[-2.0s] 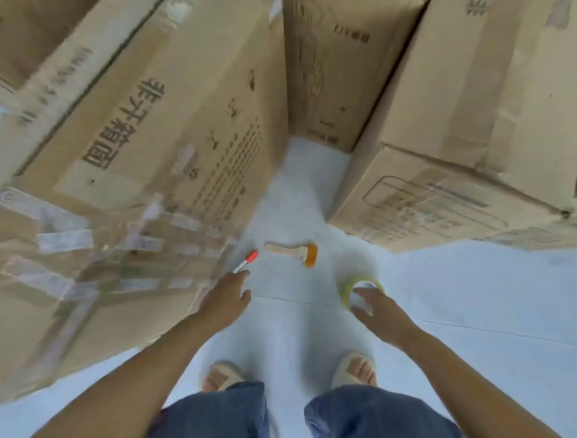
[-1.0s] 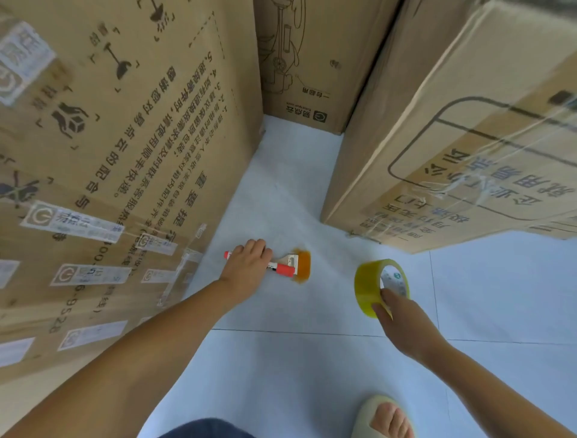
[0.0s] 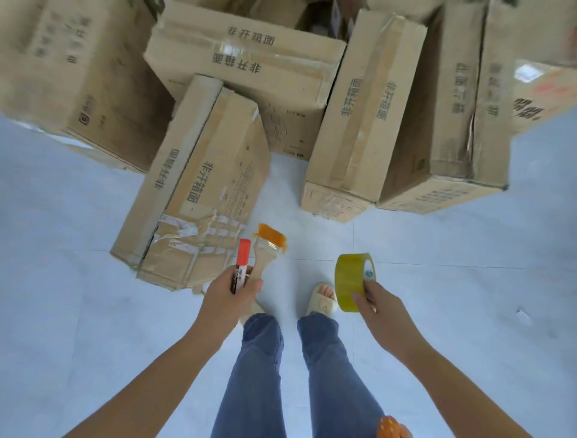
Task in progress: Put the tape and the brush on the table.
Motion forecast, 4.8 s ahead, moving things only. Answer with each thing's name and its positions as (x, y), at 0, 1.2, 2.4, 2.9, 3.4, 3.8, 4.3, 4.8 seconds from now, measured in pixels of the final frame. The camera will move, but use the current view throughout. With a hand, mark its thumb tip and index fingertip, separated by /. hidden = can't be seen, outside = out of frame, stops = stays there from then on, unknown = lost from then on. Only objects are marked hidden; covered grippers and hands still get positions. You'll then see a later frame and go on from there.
yellow tape roll: (355, 282) outside hidden hidden hidden hidden hidden hidden
wooden brush with orange bristles: (265, 253) outside hidden hidden hidden hidden hidden hidden
red-capped marker: (241, 269) outside hidden hidden hidden hidden hidden hidden
left hand: (257, 282)/(256, 286) outside unknown
right hand: (354, 293)/(355, 298) outside unknown

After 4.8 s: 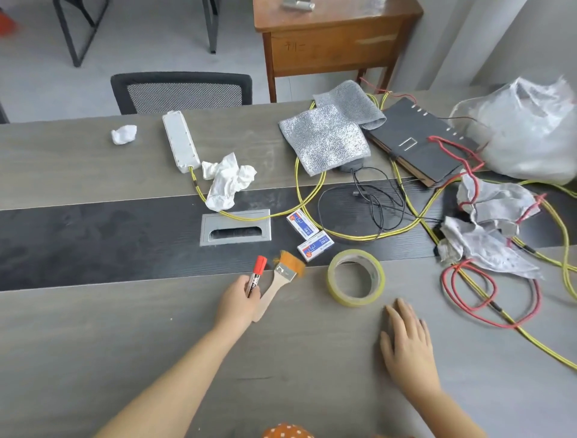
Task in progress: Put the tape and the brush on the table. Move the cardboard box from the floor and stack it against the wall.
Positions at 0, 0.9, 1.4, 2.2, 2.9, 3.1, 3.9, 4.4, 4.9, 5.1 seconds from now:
red-capped marker: (254, 280) (243, 291) (243, 291) hidden hidden hidden hidden hidden hidden hidden
left hand: (252, 286)/(253, 291) (209, 387)/(205, 369) outside unknown
right hand: (387, 344)/(390, 319) (349, 339)/(338, 338) outside outside unknown

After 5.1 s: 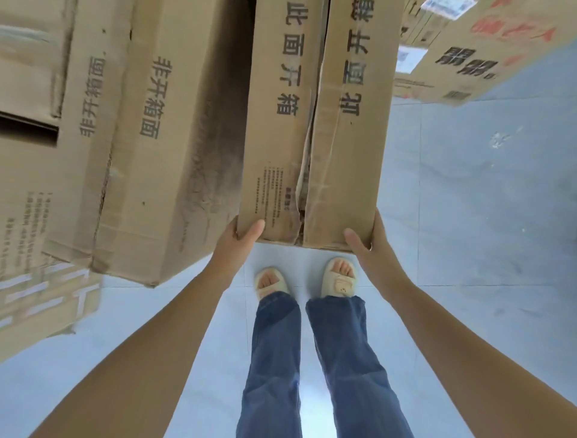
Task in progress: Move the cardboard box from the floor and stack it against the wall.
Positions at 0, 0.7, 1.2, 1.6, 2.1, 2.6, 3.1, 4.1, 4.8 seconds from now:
narrow cardboard box with loose flaps: (317, 108) (321, 115) (413, 107) hidden hidden hidden outside outside outside
left hand: (262, 223)/(256, 212) (237, 214)/(226, 194) unknown
right hand: (345, 229)/(358, 204) (406, 216)/(424, 174) unknown

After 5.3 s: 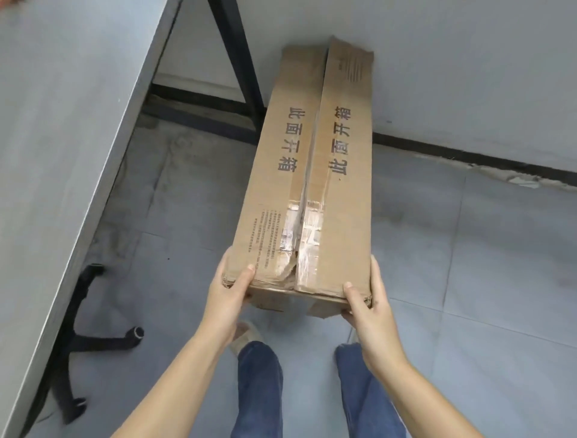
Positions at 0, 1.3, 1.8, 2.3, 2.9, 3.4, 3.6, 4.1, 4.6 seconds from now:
narrow cardboard box with loose flaps: (307, 181) (290, 180) (290, 180) (290, 180) hidden hidden hidden hidden hidden
left hand: (250, 265)/(243, 244) (271, 353)/(268, 306) unknown
right hand: (345, 281)/(367, 252) (425, 378)/(419, 314) unknown

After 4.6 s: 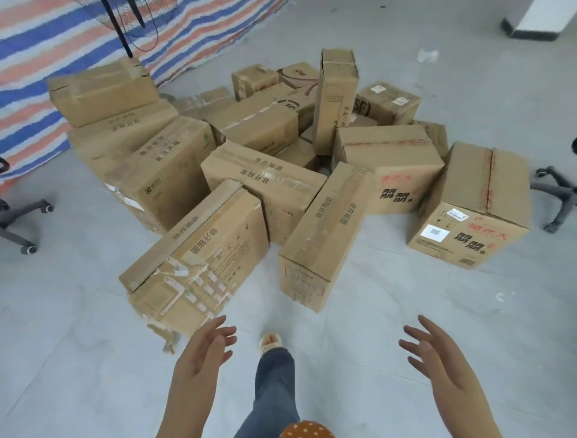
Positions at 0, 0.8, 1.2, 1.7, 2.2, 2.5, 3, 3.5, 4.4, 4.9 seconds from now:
narrow taped-shut cardboard box: (326, 233) (326, 233) (332, 239) (341, 230) (363, 208) (385, 144) (373, 122) (202, 260) hidden hidden
left hand: (217, 338)/(230, 321) (285, 237)/(283, 236) (295, 244)/(294, 246) (307, 220)/(305, 222) (312, 196)/(314, 195) (325, 148)/(326, 152) (357, 154)/(346, 151) outside unknown
right hand: (420, 346)/(412, 320) (340, 259)/(345, 261) (325, 260)/(332, 261) (355, 243)/(358, 238) (378, 221)/(378, 211) (410, 172)/(414, 156) (467, 157)/(460, 139) (339, 282)/(314, 263) unknown

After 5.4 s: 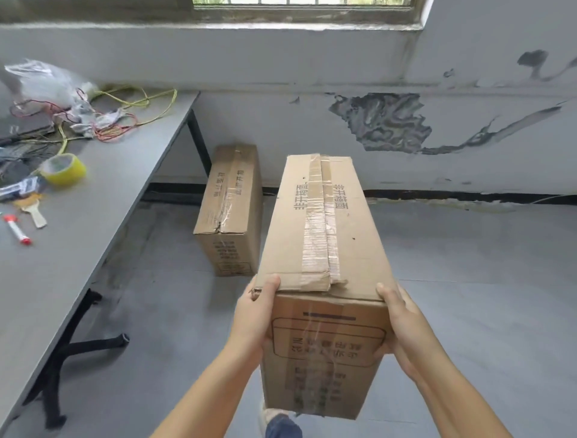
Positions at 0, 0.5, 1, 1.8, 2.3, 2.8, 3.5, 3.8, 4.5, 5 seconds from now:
narrow taped-shut cardboard box: (323, 271) (309, 173) (282, 182) (277, 196) (269, 188) (275, 219) (275, 219) (275, 219) (275, 219) hidden
left hand: (273, 273)/(280, 275) (277, 176)/(280, 176) (261, 197)/(257, 200) (254, 234)/(249, 248) (242, 223)/(247, 227) (240, 214)/(240, 219) (236, 201)/(243, 190) (213, 197)/(225, 189) outside outside
right hand: (380, 284)/(369, 273) (345, 178)/(339, 172) (308, 194)/(309, 190) (295, 226)/(298, 221) (287, 221)/(284, 213) (293, 209)/(294, 210) (326, 205)/(322, 195) (317, 251)/(319, 237) outside unknown

